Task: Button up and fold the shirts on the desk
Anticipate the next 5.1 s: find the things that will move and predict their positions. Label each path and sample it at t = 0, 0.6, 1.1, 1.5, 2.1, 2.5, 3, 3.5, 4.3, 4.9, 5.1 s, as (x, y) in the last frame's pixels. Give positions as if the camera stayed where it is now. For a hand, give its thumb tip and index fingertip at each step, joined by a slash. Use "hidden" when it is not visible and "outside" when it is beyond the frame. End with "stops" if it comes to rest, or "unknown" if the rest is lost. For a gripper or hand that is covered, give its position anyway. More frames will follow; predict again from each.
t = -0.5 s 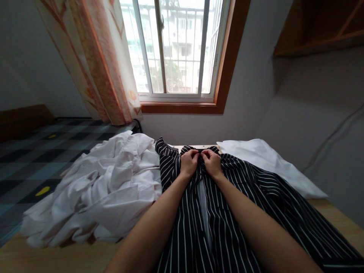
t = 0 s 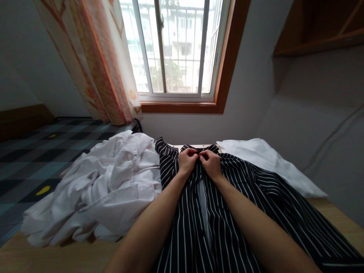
black shirt with white stripes: (213, 215) (213, 215) (213, 216) (211, 221) (214, 234) (219, 245) (216, 242) (215, 231) stops
left hand: (196, 155)/(197, 152) (191, 154)/(191, 148) (194, 159)/(186, 150) (188, 158)/(190, 156) (196, 173)/(197, 175) (202, 195)/(205, 190) (198, 186)/(198, 189) (196, 174)/(199, 173) (202, 176)/(201, 177) (202, 173)/(202, 174) (203, 172)/(202, 174)
right hand: (201, 155)/(199, 156) (211, 152)/(210, 149) (209, 161)/(214, 155) (210, 157)/(212, 153) (204, 188)/(209, 185) (219, 186)/(223, 192) (207, 181)/(213, 186) (208, 175)/(206, 176) (209, 174)/(206, 171) stops

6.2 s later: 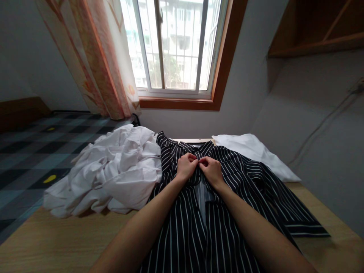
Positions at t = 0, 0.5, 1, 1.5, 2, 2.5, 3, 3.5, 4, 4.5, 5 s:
left hand: (196, 161)/(196, 159) (195, 161)/(198, 160) (193, 162)/(196, 158) (194, 159)/(194, 155) (194, 178)/(191, 174) (196, 205)/(193, 203) (211, 225)/(210, 226) (198, 173)/(197, 174) (197, 170)/(196, 172) (201, 173)/(200, 175) (201, 171)/(202, 174)
right hand: (200, 163)/(198, 163) (200, 160)/(199, 162) (206, 163)/(206, 157) (206, 157)/(205, 154) (200, 172)/(204, 174) (207, 169)/(207, 173) (208, 170)/(208, 171) (207, 177)/(204, 176) (207, 176)/(207, 179) (207, 172)/(205, 170) (206, 174)/(205, 171)

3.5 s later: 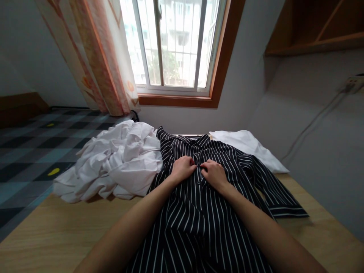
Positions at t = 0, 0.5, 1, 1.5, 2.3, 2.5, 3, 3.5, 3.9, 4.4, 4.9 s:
left hand: (195, 166)/(194, 166) (194, 162)/(193, 164) (198, 165)/(197, 167) (198, 164)/(199, 166) (196, 164)/(198, 167) (198, 161)/(199, 167) (196, 162)/(198, 164) (197, 162)/(199, 161) (194, 161)/(195, 155) (192, 163)/(193, 152) (190, 173)/(189, 161)
right hand: (203, 169)/(200, 168) (204, 168)/(203, 170) (204, 164)/(202, 163) (203, 166)/(201, 164) (200, 166)/(200, 165) (200, 164)/(200, 166) (200, 164)/(200, 166) (200, 162)/(201, 165) (210, 166)/(209, 161) (221, 152)/(225, 146) (228, 141)/(229, 139)

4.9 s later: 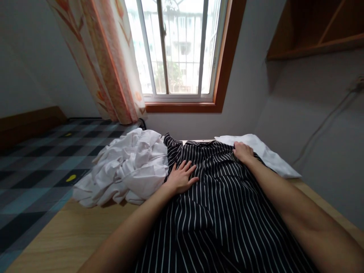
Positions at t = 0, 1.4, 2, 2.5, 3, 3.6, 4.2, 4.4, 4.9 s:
left hand: (198, 179)/(196, 166) (207, 194)/(207, 192) (209, 183)/(209, 184) (209, 182)/(209, 184) (210, 185)/(210, 188) (210, 185)/(211, 190) (214, 183)/(213, 188) (211, 183)/(212, 188) (209, 182)/(211, 186)
right hand: (234, 146)/(235, 143) (216, 189)/(215, 189) (215, 182)/(214, 182) (216, 183)/(213, 181) (215, 184)/(212, 182) (214, 186)/(212, 185) (213, 186)/(212, 186) (212, 185)/(213, 186) (215, 183)/(215, 185)

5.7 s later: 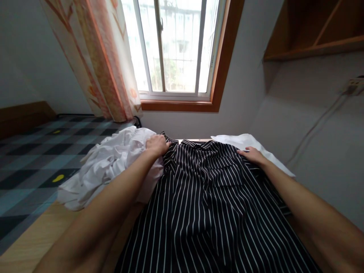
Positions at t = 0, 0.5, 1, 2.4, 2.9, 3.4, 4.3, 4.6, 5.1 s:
black shirt with white stripes: (208, 191) (211, 183) (210, 181) (215, 191) (207, 182) (205, 174) (211, 177) stops
left hand: (170, 145)/(164, 143) (148, 127)/(147, 128) (153, 128)/(151, 115) outside (205, 195)/(201, 178) (197, 191)/(196, 169) (206, 180)/(206, 181) stops
right hand: (238, 151)/(243, 150) (256, 132)/(257, 130) (226, 167)/(224, 158) (259, 272)/(240, 254) (211, 174)/(208, 166) (209, 165)/(206, 159) (217, 179)/(216, 181) (215, 180)/(214, 181) (209, 178)/(210, 179)

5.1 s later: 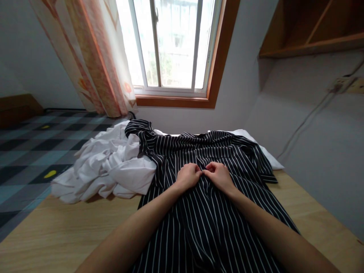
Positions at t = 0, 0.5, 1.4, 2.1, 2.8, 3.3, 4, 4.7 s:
left hand: (200, 171)/(200, 175) (200, 172)/(201, 175) (201, 170)/(202, 175) (201, 170)/(202, 173) (197, 178)/(195, 163) (214, 227)/(219, 194) (207, 202)/(210, 197) (204, 197)/(204, 197)
right hand: (205, 171)/(205, 171) (206, 173)/(203, 172) (204, 173)/(203, 173) (203, 170)/(204, 171) (208, 169)/(206, 160) (207, 172)/(204, 161) (215, 193)/(215, 196) (214, 194)/(214, 196)

